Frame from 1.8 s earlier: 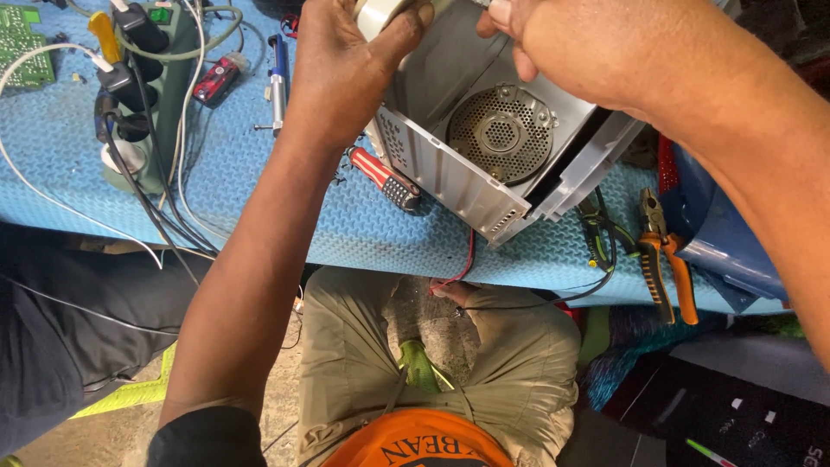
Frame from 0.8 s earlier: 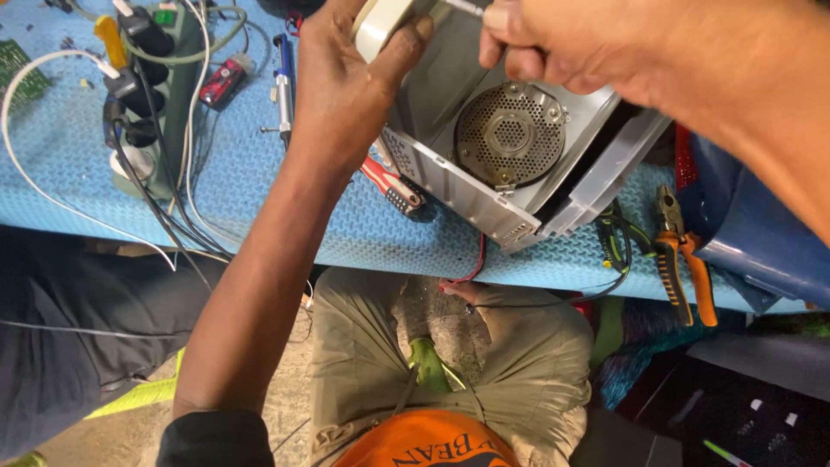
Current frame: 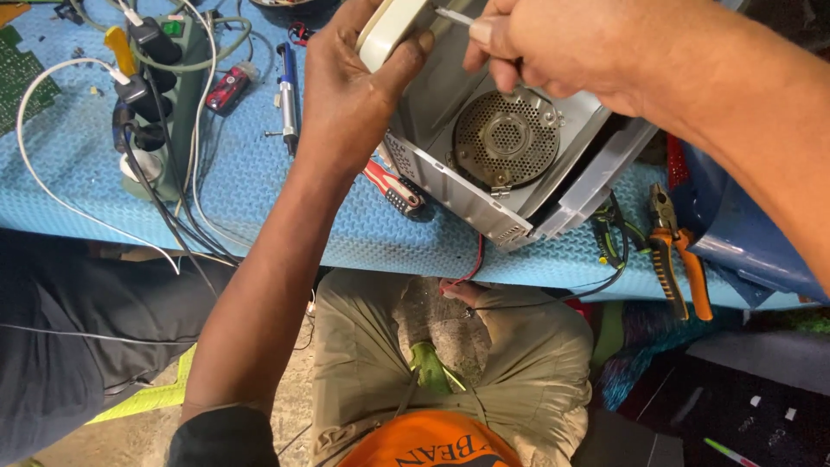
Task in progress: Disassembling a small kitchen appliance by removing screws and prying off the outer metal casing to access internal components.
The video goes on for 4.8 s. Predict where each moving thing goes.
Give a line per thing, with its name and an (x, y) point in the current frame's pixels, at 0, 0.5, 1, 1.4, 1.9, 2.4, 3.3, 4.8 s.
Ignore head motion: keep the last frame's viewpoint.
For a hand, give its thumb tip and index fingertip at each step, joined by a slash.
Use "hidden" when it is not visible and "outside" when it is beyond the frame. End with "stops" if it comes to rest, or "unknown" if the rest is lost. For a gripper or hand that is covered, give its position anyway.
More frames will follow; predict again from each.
metal appliance casing with cream rim: (506, 114) (502, 114) (512, 109) (513, 114) (515, 113) (516, 113) (528, 109) (534, 112)
thin metal screwdriver shaft: (467, 21) (476, 15) (473, 6) (474, 7) (473, 5) (476, 10) (485, 10) (497, 16)
left hand: (420, 49)/outside (424, 44)/outside (428, 34)/outside (428, 36)/outside (434, 39)/outside (437, 40)/outside (446, 41)/outside (455, 45)/outside
right hand: (477, 30)/(474, 72) (496, 31)/(493, 39) (486, 18)/(489, 53) (493, 16)/(497, 31) (488, 20)/(489, 39) (490, 17)/(485, 50) (501, 16)/(490, 45) (498, 34)/(503, 42)

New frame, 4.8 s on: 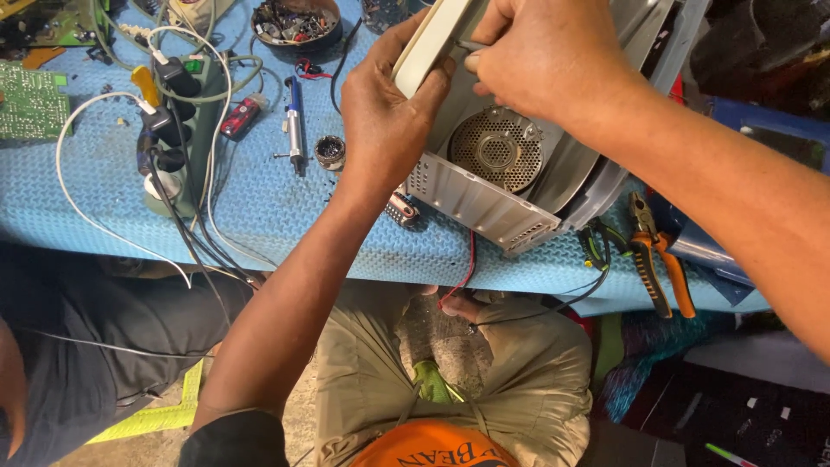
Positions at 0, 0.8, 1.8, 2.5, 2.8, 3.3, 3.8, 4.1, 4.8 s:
metal appliance casing with cream rim: (512, 126) (511, 127) (516, 120) (516, 133) (515, 131) (516, 133) (514, 114) (521, 112) (529, 119)
thin metal screwdriver shaft: (476, 47) (468, 50) (498, 23) (492, 44) (505, 40) (517, 31) (524, 16) (533, 16) (524, 15)
left hand: (441, 71)/(428, 14) (436, 78)/(428, 14) (448, 90)/(435, 20) (446, 92)/(436, 22) (451, 92)/(436, 23) (457, 87)/(447, 26) (463, 80)/(445, 3) (473, 80)/(456, 0) (462, 93)/(459, 13)
right hand: (477, 61)/(482, 68) (477, 59)/(472, 71) (478, 60)/(476, 57) (469, 50)/(467, 44) (481, 57)/(480, 52) (486, 38)/(509, 49) (501, 38)/(502, 19) (507, 39)/(516, 27) (501, 41)/(503, 39)

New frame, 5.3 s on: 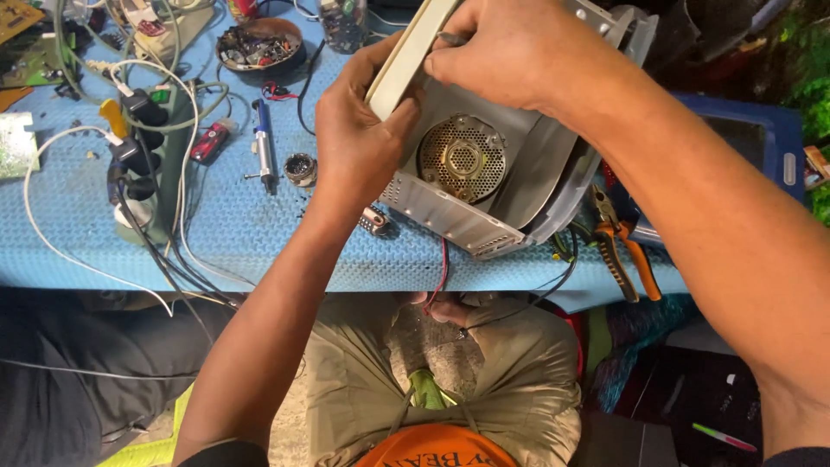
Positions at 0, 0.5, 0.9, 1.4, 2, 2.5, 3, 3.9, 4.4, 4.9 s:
metal appliance casing with cream rim: (493, 130) (496, 129) (495, 129) (486, 126) (476, 121) (485, 118) (484, 112) (488, 113) (453, 116) (454, 125)
thin metal screwdriver shaft: (450, 39) (448, 42) (448, 40) hidden hidden (431, 355) (478, 402) (511, 279) (584, 4) (486, 45)
left hand: (410, 103)/(405, 42) (412, 102)/(405, 41) (411, 100)/(401, 42) (408, 106)/(400, 44) (403, 96)/(388, 54) (413, 90)/(391, 64) (376, 84)/(373, 72) (439, 51)/outside (406, 71)/outside (402, 73)/outside
right hand: (434, 63)/(456, 75) (432, 74)/(445, 66) (431, 66)/(456, 76) (441, 7)/(456, 17) (321, 238)/(330, 243) (418, 358)/(427, 362) (464, 385)/(455, 383) (515, 374)/(499, 355) (591, 42)/(573, 26) outside/(443, 14)

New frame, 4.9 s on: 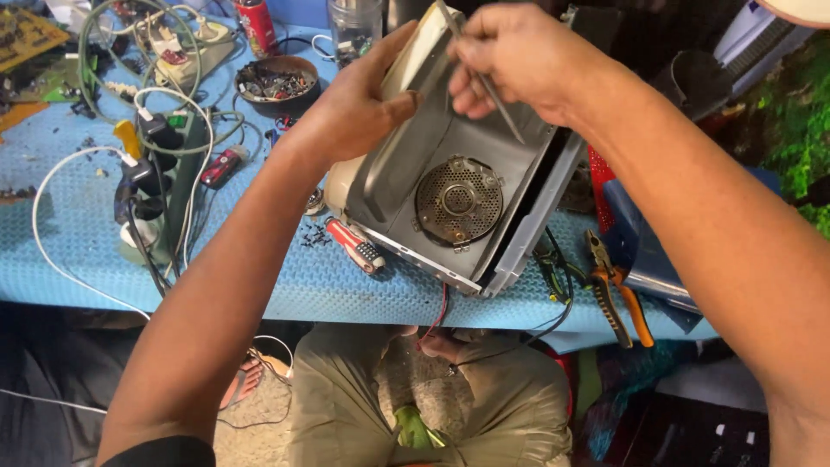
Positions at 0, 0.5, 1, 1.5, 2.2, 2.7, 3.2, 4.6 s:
thin metal screwdriver shaft: (488, 86) (490, 101) (493, 97) (485, 96) (483, 97) (473, 73) (470, 69) (463, 72)
left hand: (409, 106)/(409, 27) (412, 102)/(414, 16) (409, 101)/(413, 17) (407, 99)/(413, 18) (408, 100)/(411, 22) (410, 104)/(419, 31) (417, 103)/(427, 59) (409, 103)/(416, 49)
right hand: (463, 45)/(450, 57) (465, 79)/(456, 99) (468, 75)/(456, 94) (463, 83)/(461, 97) (461, 84)/(456, 97) (475, 76)/(469, 103) (478, 84)/(473, 100) (478, 86)/(478, 84)

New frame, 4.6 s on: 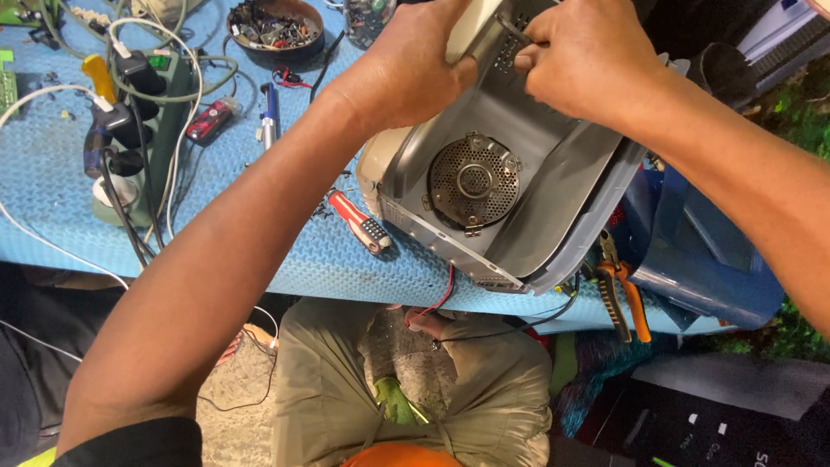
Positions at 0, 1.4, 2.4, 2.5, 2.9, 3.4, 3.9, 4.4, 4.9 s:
thin metal screwdriver shaft: (521, 36) (533, 29) (538, 35) (537, 36) (545, 49) (540, 40) (558, 60) (537, 43) (547, 52)
left hand: (462, 64)/(482, 0) (477, 58)/(489, 9) (481, 58)/(495, 13) (480, 61)/(493, 11) (477, 63)/(496, 7) (479, 63)/(488, 21) (477, 65)/(490, 17) (477, 68)/(491, 13) (472, 66)/(491, 10)
right hand: (536, 54)/(535, 52) (547, 62)/(550, 58) (560, 65)/(547, 68) (551, 66)/(555, 71) (563, 59)/(546, 68) (559, 67)/(560, 64) (567, 61)/(552, 66) (562, 73)/(562, 56) (566, 62)/(545, 66)

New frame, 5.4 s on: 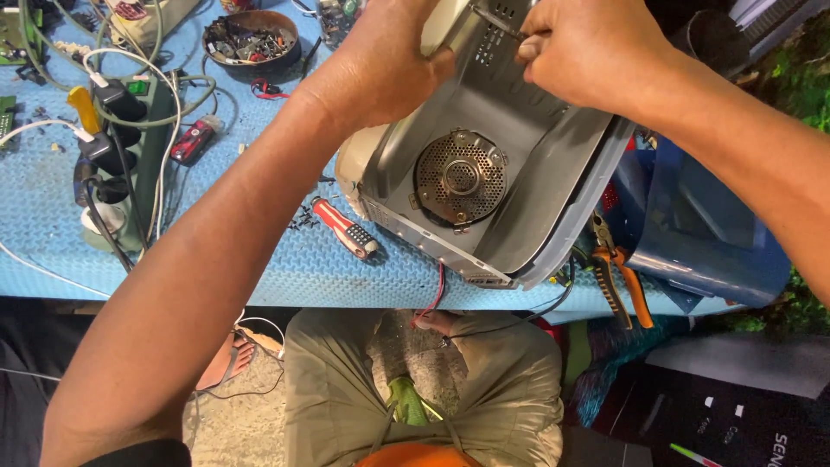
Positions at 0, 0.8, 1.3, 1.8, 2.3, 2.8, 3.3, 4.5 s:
right hand: (540, 56)/(531, 51) (545, 39)/(524, 52) (533, 50)/(543, 40) (538, 42)/(525, 54) stops

